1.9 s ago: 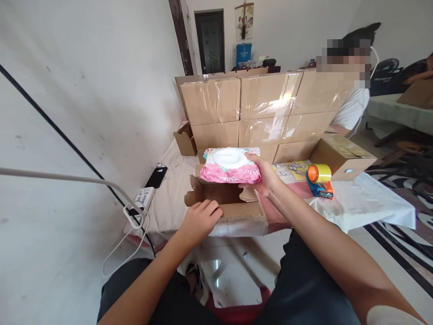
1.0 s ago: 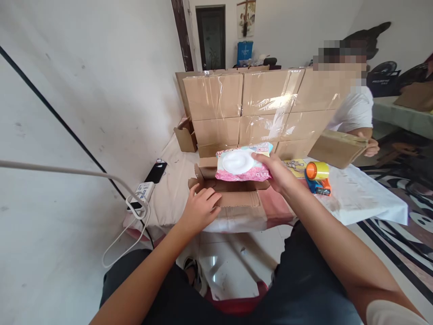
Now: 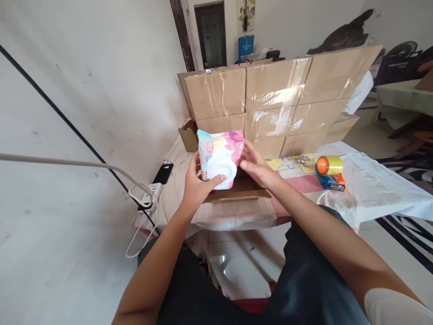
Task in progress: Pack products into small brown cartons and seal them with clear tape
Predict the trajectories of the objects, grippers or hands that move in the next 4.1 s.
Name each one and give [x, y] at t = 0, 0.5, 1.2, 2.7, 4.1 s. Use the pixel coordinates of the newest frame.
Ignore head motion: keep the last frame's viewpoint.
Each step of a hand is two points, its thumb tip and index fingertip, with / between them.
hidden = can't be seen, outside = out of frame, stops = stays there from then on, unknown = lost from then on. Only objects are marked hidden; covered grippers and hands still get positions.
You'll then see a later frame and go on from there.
pink wet wipes pack: [221, 159] [218, 151] [227, 152] [226, 176] [229, 182]
left hand: [225, 176]/[205, 154] [223, 167]/[212, 153] [229, 170]/[228, 165] [233, 201]/[225, 194] [230, 198]/[227, 193]
right hand: [239, 161]/[235, 135] [232, 168]/[227, 145] [239, 158]/[234, 144] [228, 173]/[237, 178] [234, 187]/[234, 179]

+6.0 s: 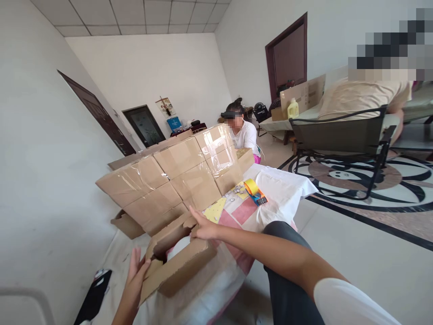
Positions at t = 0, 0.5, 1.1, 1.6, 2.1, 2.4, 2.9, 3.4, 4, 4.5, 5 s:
orange and blue tape dispenser with yellowish roll: [255, 191] [255, 191] [255, 191] [255, 191] [248, 195] [243, 199] [232, 226] [232, 220] [232, 214] [236, 203] hidden
left hand: [148, 255]/[135, 248] [146, 254]/[136, 244] [142, 252]/[137, 241] [188, 264]/[182, 242] [182, 250]/[178, 241] [193, 239]/[190, 234] [229, 253]/[227, 243] [229, 254]/[229, 249] [232, 259]/[232, 270] [232, 255]/[228, 239] [234, 251]/[234, 260]
right hand: [189, 240]/[189, 209] [204, 240]/[191, 211] [188, 240]/[194, 215] [221, 191]/[224, 180] [246, 195]/[247, 193] [238, 197]/[239, 194] [224, 212]/[224, 217] unknown

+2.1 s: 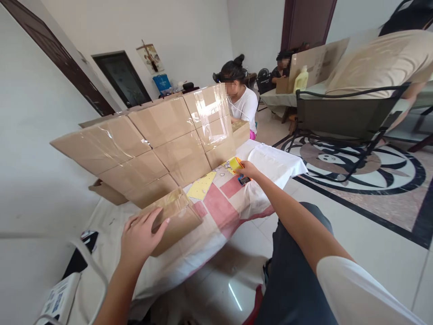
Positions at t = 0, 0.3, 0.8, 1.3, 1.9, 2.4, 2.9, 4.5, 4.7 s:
orange and blue tape dispenser with yellowish roll: [239, 171] [233, 174] [217, 198] [218, 194] [219, 189] [221, 181] hidden [213, 192] [214, 193]
left hand: [166, 219]/[163, 210] [178, 211]/[175, 206] [214, 225]/[213, 216] [214, 225]/[214, 222] [216, 231]/[216, 240] [216, 227]/[214, 213] [219, 223]/[218, 231] [219, 230]/[214, 240] [217, 230]/[213, 241]
right hand: [237, 171]/[239, 169] [229, 172]/[230, 169] [213, 186]/[212, 191] unknown

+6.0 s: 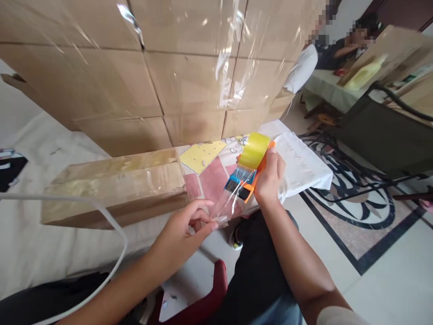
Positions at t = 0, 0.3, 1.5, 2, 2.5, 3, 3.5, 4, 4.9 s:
small brown carton: [118, 188] [118, 188] [118, 188] [118, 188] [118, 188] [118, 188] [118, 188] [132, 194] [153, 183]
orange and blue tape dispenser with yellowish roll: [250, 165] [253, 167] hidden [232, 194] [248, 176] [260, 164] stops
strip of clear tape: hidden hidden hidden hidden [224, 249] [202, 218] [170, 226] [106, 177] hidden
left hand: [216, 222]/[214, 209] [221, 237]/[224, 230] [223, 243]/[228, 225] [226, 245]/[224, 254] [212, 256]/[222, 263] [200, 227]/[212, 219] [179, 237]/[185, 246] [103, 230]/[110, 203] [142, 210]/[148, 189]

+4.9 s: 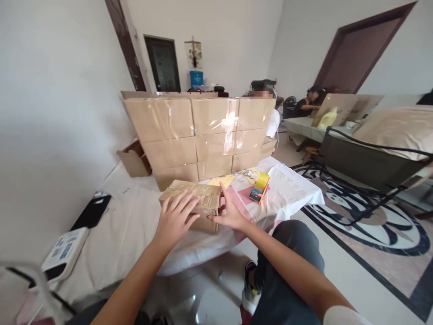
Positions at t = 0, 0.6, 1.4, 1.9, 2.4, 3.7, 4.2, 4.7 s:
small brown carton: [193, 204] [288, 159] [273, 160] stops
small brown carton: [134, 159] [134, 159] [134, 159] [134, 159] [95, 168] [168, 178] [166, 185] [162, 201]
left hand: [196, 213]/[200, 200] [206, 240]/[222, 220] [226, 245]/[226, 219] [170, 209]/[165, 210] [127, 191]/[128, 194] unknown
right hand: [212, 220]/[223, 183] [290, 168]/[310, 158] [269, 163]/[284, 155] [111, 179]/[106, 165] [106, 158]/[110, 160] [183, 180]/[179, 180] unknown

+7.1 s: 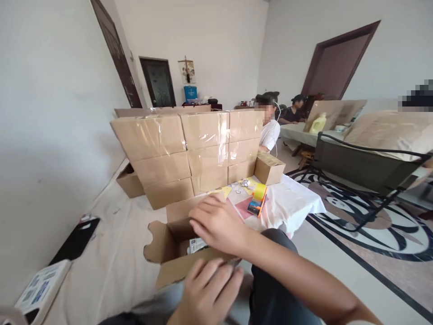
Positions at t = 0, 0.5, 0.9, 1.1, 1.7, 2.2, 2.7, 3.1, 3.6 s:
small brown carton: [189, 244] [207, 240] [203, 241] [206, 242] [211, 241] [217, 238] [216, 232] [217, 230] [220, 226]
right hand: [196, 221]/[195, 221] [224, 221]/[221, 201] [222, 220]/[221, 202] [227, 212]/[230, 193] [228, 223]/[229, 198] [262, 195]/[265, 188] unknown

